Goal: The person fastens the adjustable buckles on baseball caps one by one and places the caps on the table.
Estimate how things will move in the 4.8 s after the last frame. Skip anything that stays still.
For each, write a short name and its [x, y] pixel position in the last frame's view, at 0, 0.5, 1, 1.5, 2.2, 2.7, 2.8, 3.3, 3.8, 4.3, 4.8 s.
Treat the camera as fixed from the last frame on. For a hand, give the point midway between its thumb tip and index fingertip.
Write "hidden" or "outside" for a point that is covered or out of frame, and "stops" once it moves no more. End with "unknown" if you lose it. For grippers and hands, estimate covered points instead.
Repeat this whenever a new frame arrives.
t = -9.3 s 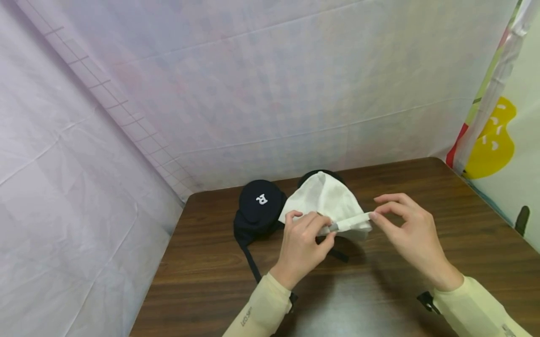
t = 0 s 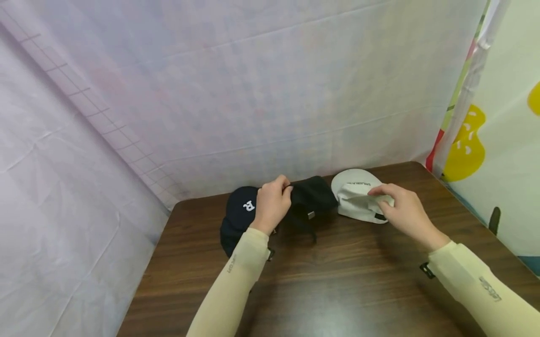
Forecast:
black baseball cap: [310, 200] [307, 197] [305, 200] [312, 203] [316, 212] [313, 209] [312, 209] [309, 212] [305, 209] stops
left hand: [289, 188] [285, 180] [287, 177] [293, 183] [300, 190] [297, 189] [296, 189] [298, 190] [296, 190] stops
right hand: [372, 197] [370, 201] [365, 204] [359, 209] [343, 210] [335, 203] [333, 203] [322, 212] [327, 209] [328, 209] [328, 218]

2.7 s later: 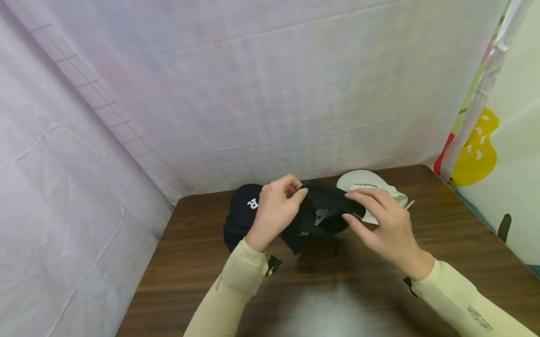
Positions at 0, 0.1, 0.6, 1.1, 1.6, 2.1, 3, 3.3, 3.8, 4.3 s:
black baseball cap: [320, 212] [319, 212] [315, 214] [312, 211] [312, 210] [313, 209] [315, 213] [312, 211] [306, 202] [299, 193]
left hand: [304, 191] [303, 190] [306, 192] [303, 192] [300, 189] [300, 190] [305, 195] [301, 192] [291, 183] [284, 178]
right hand: [343, 206] [341, 207] [329, 214] [334, 212] [336, 212] [334, 221] [339, 231] [335, 230] [330, 215] [322, 197]

